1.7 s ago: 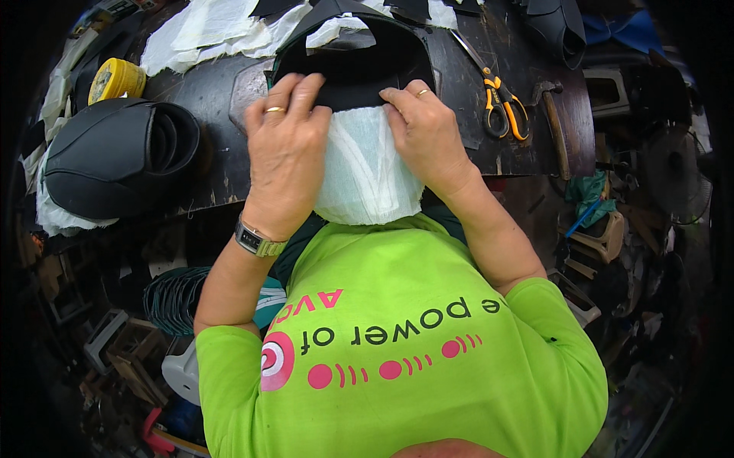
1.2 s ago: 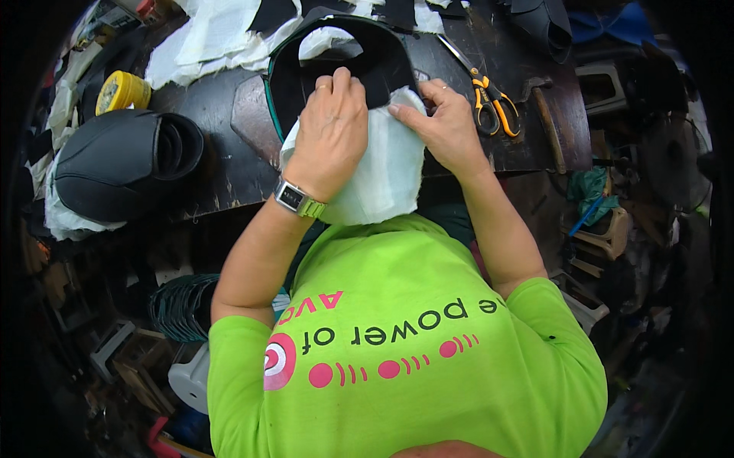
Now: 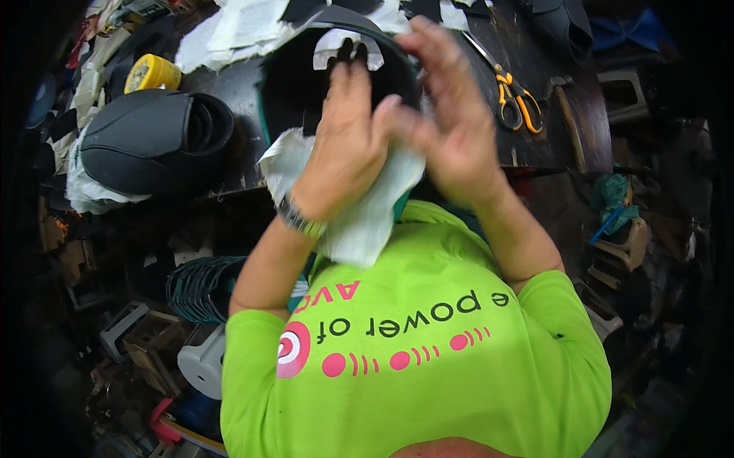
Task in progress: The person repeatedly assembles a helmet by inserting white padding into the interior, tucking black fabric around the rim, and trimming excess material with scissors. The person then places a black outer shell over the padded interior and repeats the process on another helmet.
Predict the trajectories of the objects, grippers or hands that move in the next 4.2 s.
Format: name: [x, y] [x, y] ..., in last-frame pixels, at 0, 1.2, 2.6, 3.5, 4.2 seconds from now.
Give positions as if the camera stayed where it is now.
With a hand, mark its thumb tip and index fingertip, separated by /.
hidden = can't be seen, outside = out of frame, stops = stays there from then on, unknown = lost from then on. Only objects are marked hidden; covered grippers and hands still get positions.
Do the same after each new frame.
black shoe upper with white lining: [338, 126] [361, 128] stops
left hand: [398, 134]/[371, 79] [375, 155]/[395, 127] [375, 152]/[404, 119] [381, 150]/[395, 123] [379, 148]/[405, 113]
right hand: [387, 136]/[406, 38] [437, 121]/[425, 113] [412, 96]/[418, 87] [436, 130]/[445, 118] [428, 142]/[419, 127]

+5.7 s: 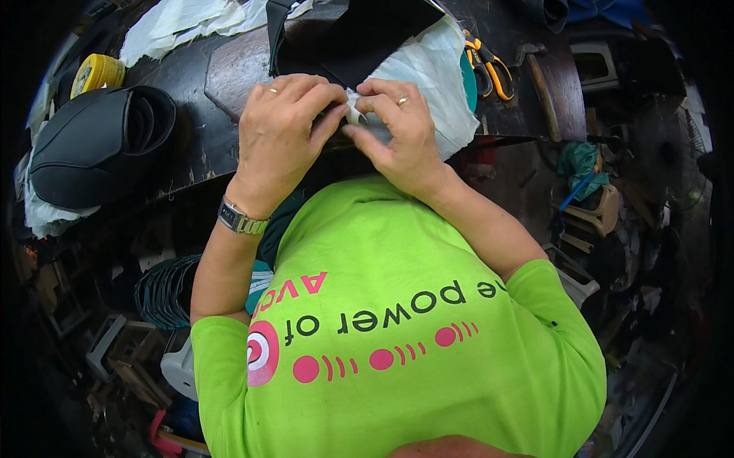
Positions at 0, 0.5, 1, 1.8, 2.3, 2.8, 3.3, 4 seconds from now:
black shoe upper with white lining: [373, 63] [371, 68] [371, 69] [361, 69] [363, 72] [353, 91] stops
wooden-handled hammer: [541, 89] [541, 89] [541, 89] [541, 89] [541, 89] [535, 76] [379, 97] [368, 46]
left hand: [338, 112]/[337, 98] [324, 125]/[328, 117] [314, 81]/[306, 77] [329, 127]/[343, 104] [329, 127]/[346, 93] [275, 18]/outside [301, 22]/outside [303, 13]/outside
right hand: [350, 133]/[363, 103] [372, 100]/[378, 87] [355, 128]/[357, 108] [376, 97]/[369, 70] [419, 46]/[434, 4] [535, 88]/[545, 67] [393, 117]/[376, 81] [374, 73]/[368, 35]

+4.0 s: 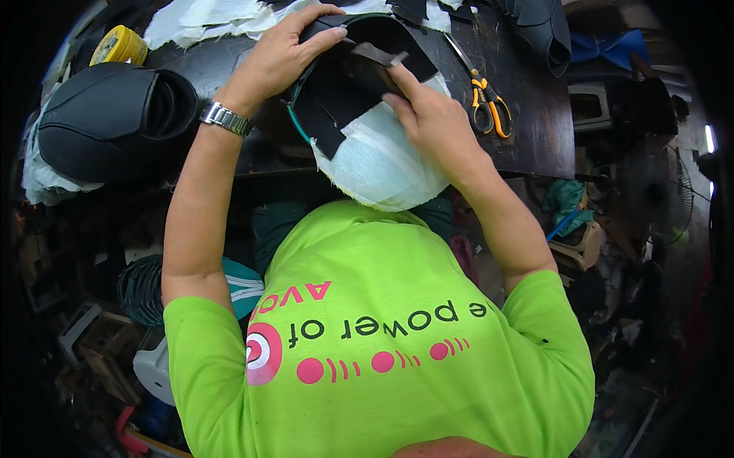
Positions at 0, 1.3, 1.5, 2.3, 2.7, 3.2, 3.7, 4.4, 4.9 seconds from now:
black shoe upper with white lining: [367, 109] [351, 125] [345, 125] [383, 87] [379, 88] [373, 117] [372, 117] [373, 127] [359, 126]
wooden-handled hammer: [390, 74] [483, 115] [410, 123] [369, 128] [410, 150] [412, 124] [406, 72] [450, 136] [433, 86]
left hand: [333, 32]/[336, 14] [352, 20]/[339, 12] [344, 16]/[342, 7] [316, 51]/[323, 13] [319, 44]/[327, 8] [353, 51]/[360, 22] [362, 47]/[363, 27] [376, 43]/[368, 26] [369, 38]/[361, 27]
right hand: [389, 100]/[389, 63] [436, 133]/[442, 97] [398, 144]/[395, 106] [370, 148]/[363, 106] [411, 174]/[408, 132] [417, 147]/[413, 118] [403, 104]/[401, 69] [449, 154]/[452, 119] [423, 111]/[431, 82]

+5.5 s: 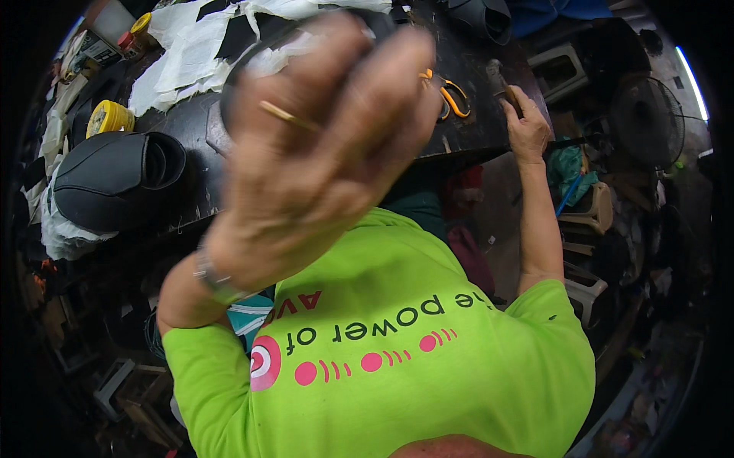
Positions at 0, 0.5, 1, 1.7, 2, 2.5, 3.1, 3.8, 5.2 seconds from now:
black shoe upper with white lining: [287, 57] [330, 111] [336, 109] [339, 114] [333, 115] [335, 116] [338, 124] [312, 107] [121, 166]
wooden-handled hammer: [510, 97] [485, 94] [485, 94] [493, 91] [343, 77] [296, 93] [319, 86] [487, 87] hidden
stack of nested black shoe uppers: [115, 187] [115, 187] [115, 187] [115, 187] [115, 187] [115, 187] [115, 187] [115, 187] [95, 198]
left hand: [365, 135]/[397, 91] [296, 188]/[298, 174] [334, 172]/[346, 125] [263, 100]/[247, 63] [266, 101]/[250, 59] [265, 106]/[250, 66] [268, 111]/[253, 67] [322, 159]/[351, 134] [90, 172]/[58, 173]
right hand: [502, 101]/[510, 86] [388, 174]/[393, 142] [385, 161]/[384, 129] [493, 103]/[499, 79] [357, 100]/[349, 65] [304, 114]/[297, 88] [334, 112]/[331, 83] [485, 95]/[492, 81] [210, 180]/[200, 168]

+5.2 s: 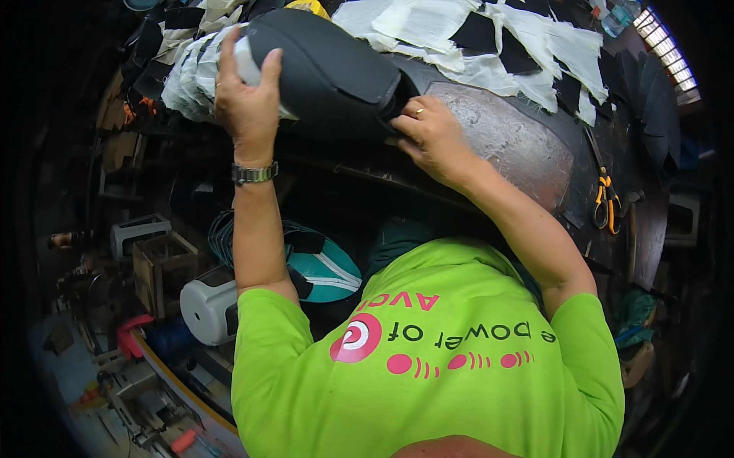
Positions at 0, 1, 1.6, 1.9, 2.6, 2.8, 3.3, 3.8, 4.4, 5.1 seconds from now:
black shoe upper with white lining: [321, 74] [316, 74] [343, 75] stops
black shoe upper with teal inside: [645, 103] [645, 103] [645, 103] [655, 132] [530, 173] [542, 158] [535, 161] [531, 166] [521, 160] [510, 157]
stack of nested black shoe uppers: [270, 82] [295, 74] [305, 80] [363, 85] stops
left hand: [274, 55]/[234, 31] [242, 46]/[225, 26] [213, 74]/[194, 64] [428, 114]/[439, 92] [507, 134]/[509, 118] [498, 163]/[484, 117] [481, 177]/[496, 170] [485, 173]/[494, 166] [530, 198]/[552, 166] [447, 126]/[466, 127]
right hand: [394, 145]/[392, 129] [376, 136]/[376, 69] [570, 114]/[581, 103] [642, 177]/[652, 172] [626, 160]/[638, 133] [523, 202]/[540, 162] [518, 206]/[528, 189] [570, 193]/[595, 168] [546, 206]/[560, 179] [597, 213]/[609, 195]

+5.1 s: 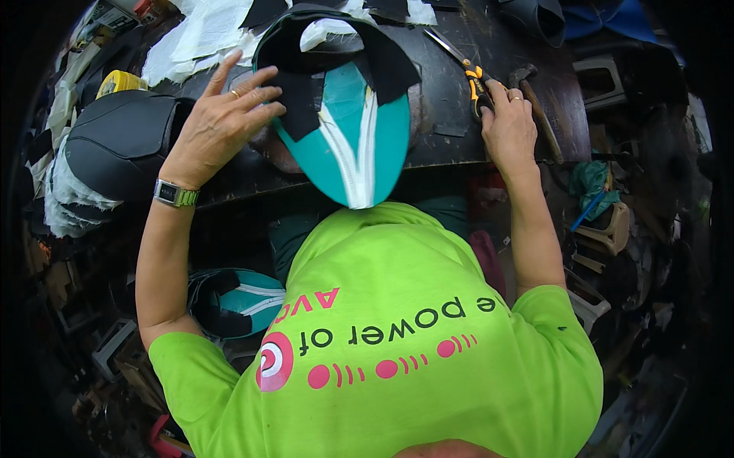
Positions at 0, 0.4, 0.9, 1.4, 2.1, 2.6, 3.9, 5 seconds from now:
orange and black scissors: [474, 78] [474, 78] [489, 85] [515, 79] [451, 175] [414, 186] [470, 88] [392, 99]
black shoe upper with teal inside: [342, 105] [347, 92] [352, 87] [356, 103] [355, 106] [351, 106] [331, 118] [312, 108]
left hand: [260, 115]/[277, 105] [293, 147]/[306, 118] [362, 132]/[355, 111] [358, 118]/[379, 99] [377, 106]/[369, 101] [388, 105]/[381, 99] [300, 166]/[316, 167] [375, 153]/[357, 110]
right hand: [486, 110]/[491, 85] [520, 88]/[513, 74] [490, 105]/[493, 78] [503, 105]/[496, 73] [459, 202]/[454, 160] [426, 228]/[435, 175] [454, 107]/[474, 63] [383, 118]/[405, 74]

